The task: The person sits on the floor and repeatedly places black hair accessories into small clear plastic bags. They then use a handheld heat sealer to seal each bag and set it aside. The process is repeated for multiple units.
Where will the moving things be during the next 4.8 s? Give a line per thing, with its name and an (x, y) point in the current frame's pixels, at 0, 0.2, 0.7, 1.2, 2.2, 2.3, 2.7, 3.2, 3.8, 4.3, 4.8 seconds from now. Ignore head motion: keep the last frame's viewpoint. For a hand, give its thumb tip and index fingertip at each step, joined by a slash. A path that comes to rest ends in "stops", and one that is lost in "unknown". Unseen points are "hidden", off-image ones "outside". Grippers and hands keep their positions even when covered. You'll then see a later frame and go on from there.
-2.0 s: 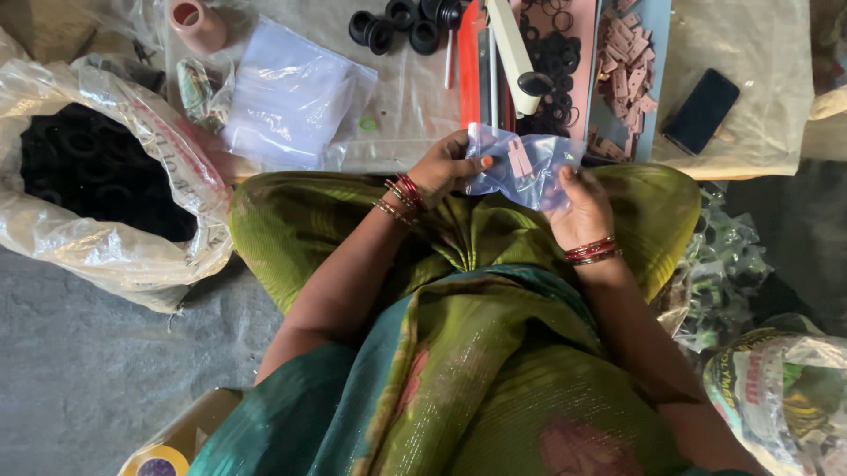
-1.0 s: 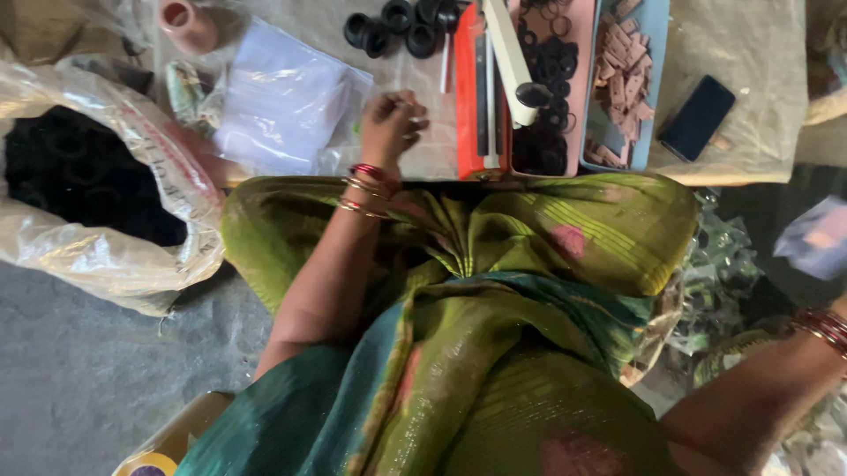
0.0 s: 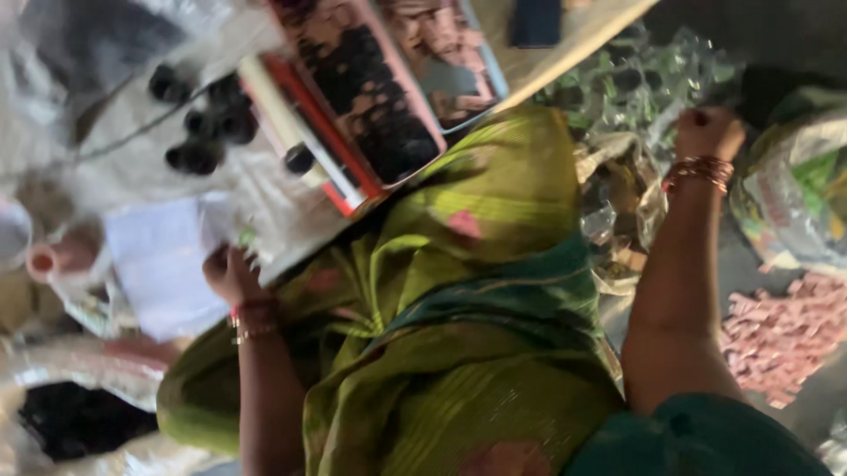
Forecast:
left hand: (233, 246)/(225, 241) (237, 259)/(224, 253) (285, 293)/(271, 289) (296, 286)/(285, 279) (391, 286)/(384, 279) (379, 281)/(372, 272) (269, 222)/(263, 211) (224, 229)/(181, 231) (230, 218)/(187, 217) (217, 221)/(175, 222) (214, 226)/(161, 225)
right hand: (686, 111)/(693, 109) (667, 129)/(671, 130) (635, 166)/(635, 163) (673, 161)/(679, 154) (374, 210)/(371, 203) (346, 247)/(339, 238) (293, 280)/(283, 272) (281, 264)/(272, 254) (297, 251)/(290, 238) (303, 252)/(295, 238) (306, 253)/(297, 239)

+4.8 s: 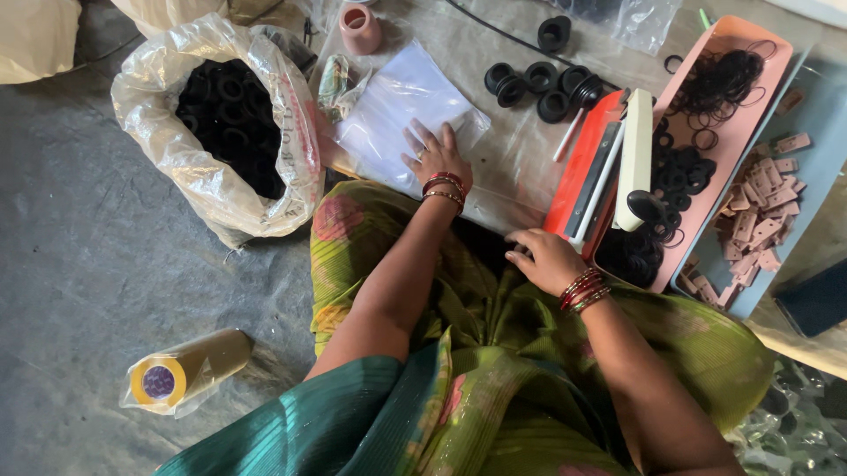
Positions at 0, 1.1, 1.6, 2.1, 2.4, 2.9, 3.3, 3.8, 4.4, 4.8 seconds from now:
small clear plastic bag: hidden (435, 125) (483, 157) (517, 175) (519, 185) (543, 208) (538, 216) (537, 213) (535, 193) (515, 174)
left hand: (466, 165)/(443, 126) (468, 164)/(467, 128) (495, 161)/(501, 150) (484, 152)/(484, 131) (491, 147)/(489, 140) (535, 185)/(522, 157) (564, 210)/(546, 179) (535, 198)/(537, 174) (545, 221)/(554, 199) (502, 158)/(503, 162)
right hand: (509, 257)/(511, 240) (510, 256)/(512, 239) (512, 240)/(519, 214) (533, 205)/(532, 202) (549, 198)/(549, 198) (557, 202)/(578, 195) (566, 198)/(578, 190) (560, 207)/(571, 200) (542, 220)/(560, 196) (557, 172)/(562, 168)

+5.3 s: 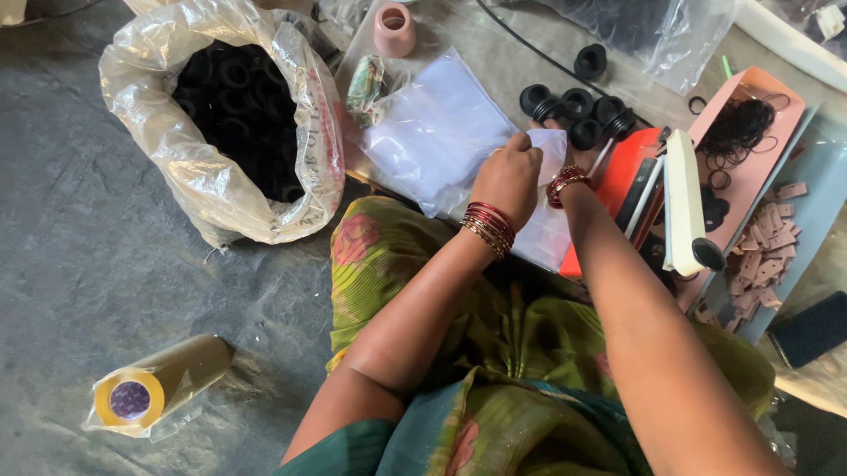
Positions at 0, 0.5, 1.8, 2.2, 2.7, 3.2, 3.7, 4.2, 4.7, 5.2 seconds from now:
small clear plastic bag: (543, 192) (558, 210) (562, 224) (564, 231) (570, 233) (543, 221) (567, 227) (567, 222) (570, 220) (580, 208)
black rubber grommet: (547, 111) (617, 189) (587, 212) (573, 215) (575, 211) (577, 213) (578, 215) (575, 211) (581, 202) (590, 186)
left hand: (526, 169)/(529, 168) (539, 197)/(545, 195) (569, 219)/(589, 198) (555, 218)/(566, 213) (554, 213)/(574, 189) (546, 215)/(559, 196) (561, 210)/(577, 185) (560, 207)/(577, 182) (564, 198)/(583, 176) (568, 194)/(588, 164)
right hand: (548, 143)/(553, 132) (615, 212)/(635, 204) (577, 226)/(603, 208) (577, 221)/(597, 204) (594, 217)/(615, 203) (787, 268)/(790, 263) (635, 279)/(643, 272) (672, 280)/(681, 280) (680, 231)/(689, 221) (695, 217)/(698, 212)

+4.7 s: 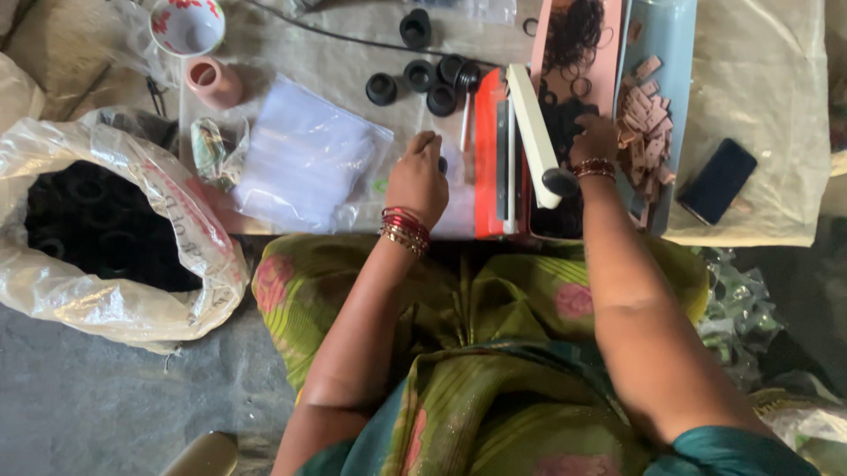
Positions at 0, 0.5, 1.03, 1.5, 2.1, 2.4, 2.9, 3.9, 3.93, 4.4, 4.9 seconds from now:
small clear plastic bag: (447, 182) (448, 169) (448, 167) (450, 162) (449, 163) (451, 171) (447, 189) (464, 205) (464, 203) (465, 188) (462, 184)
black rubber grommet: (441, 165) (439, 152) (441, 150) hidden hidden hidden hidden (460, 199) (458, 197) (461, 183) (460, 180)
thin black rubber rings: hidden hidden (581, 99) (593, 85) (608, 66) (674, 75) (508, 258) hidden hidden hidden (457, 167)
left hand: (431, 166)/(439, 138) (432, 161)/(436, 126) (432, 163)/(437, 127) (434, 159)/(439, 124) (434, 159)/(440, 124) (437, 162)/(445, 129) (431, 176)/(441, 152) (452, 197)/(468, 172) (451, 195)/(467, 170) (449, 180)/(462, 152) (444, 175)/(456, 143)
right hand: (578, 137)/(581, 124) (578, 121)/(579, 115) (601, 71)/(592, 64) (583, 51)/(584, 56) (617, 38)/(618, 47) (699, 39)/(698, 54) (526, 258)/(518, 255) (522, 194)/(500, 196) (530, 197)/(511, 200) (639, 175)/(643, 169) (609, 210)/(614, 194)

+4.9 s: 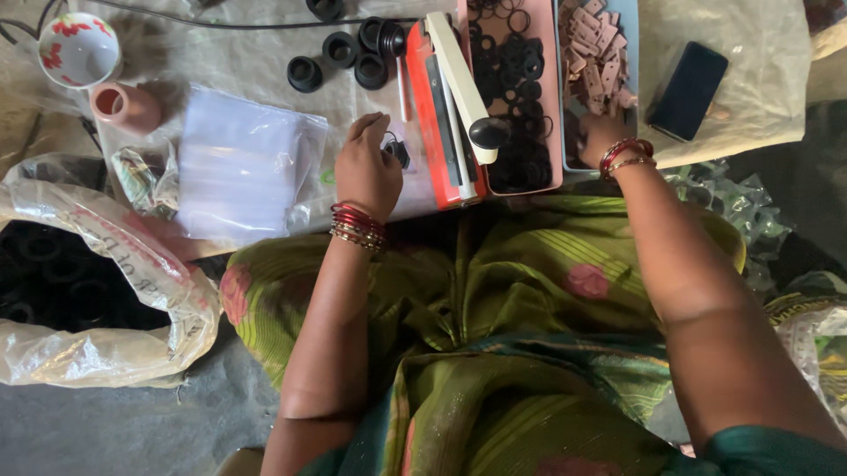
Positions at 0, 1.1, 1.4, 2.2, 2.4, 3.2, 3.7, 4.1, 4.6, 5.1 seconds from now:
small clear plastic bag: (401, 159) (402, 164) (402, 164) (404, 164) (403, 166) (416, 187) (413, 182) (416, 187) (406, 195) (384, 190)
small pink plastic pieces: hidden hidden (585, 132) (581, 132) (581, 132) (425, 184) (411, 164) (406, 170) (399, 177) (384, 180)
left hand: (379, 154)/(384, 117) (383, 156)/(390, 123) (384, 157)/(389, 123) (387, 157)/(393, 125) (386, 159)/(394, 127) (403, 182)/(412, 151) (395, 187)/(405, 152) (400, 187)/(408, 156) (400, 194)/(396, 160) (354, 161)/(335, 153)
right hand: (580, 149)/(582, 131) (586, 150)/(583, 142) (583, 149)/(594, 138) (585, 148)/(587, 141) (583, 146)/(591, 133) (428, 195)/(434, 184) (405, 176)/(413, 167) (412, 180)/(420, 170) (406, 183)/(409, 177) (411, 172)/(383, 148)

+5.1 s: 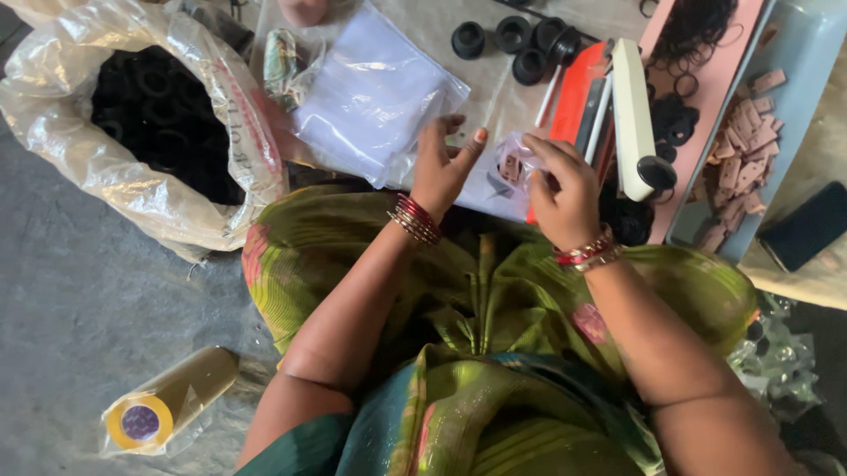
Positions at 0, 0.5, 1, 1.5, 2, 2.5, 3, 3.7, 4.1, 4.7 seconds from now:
small clear plastic bag: (506, 177) (502, 173) (502, 175) (499, 177) (489, 173) (532, 178) (543, 166) (535, 158) stops
black rubber grommet: hidden (469, 182) (467, 176) (463, 184) (451, 175) (502, 181) (520, 165) stops
thin black rubber rings: hidden (484, 161) (495, 165) (487, 171) (473, 169) (530, 170) (551, 163) (554, 158) stops
small pink plastic pieces: (511, 168) (494, 168) (496, 172) (491, 178) (477, 168) (528, 173) (550, 165) stops
red and white heat sealer: (602, 123) (602, 123) (602, 123) (602, 123) (602, 123) (602, 123) (602, 123) (573, 129) stops
left hand: (485, 136)/(463, 119) (472, 154)/(488, 138) (481, 166)/(484, 140) (485, 170)/(485, 136) (471, 163)/(469, 133) (512, 169)/(488, 151) (525, 162)/(495, 133) (531, 159)/(502, 127) (529, 155)/(499, 129) (525, 155)/(495, 135)
right hand: (539, 172)/(528, 137) (548, 161)/(542, 149) (534, 182)/(535, 172) (510, 206)/(505, 177) (527, 183)/(527, 147) (570, 191)/(572, 164) (582, 178)/(604, 158) (585, 172)/(623, 129) (572, 183)/(601, 147) (573, 184)/(596, 150)

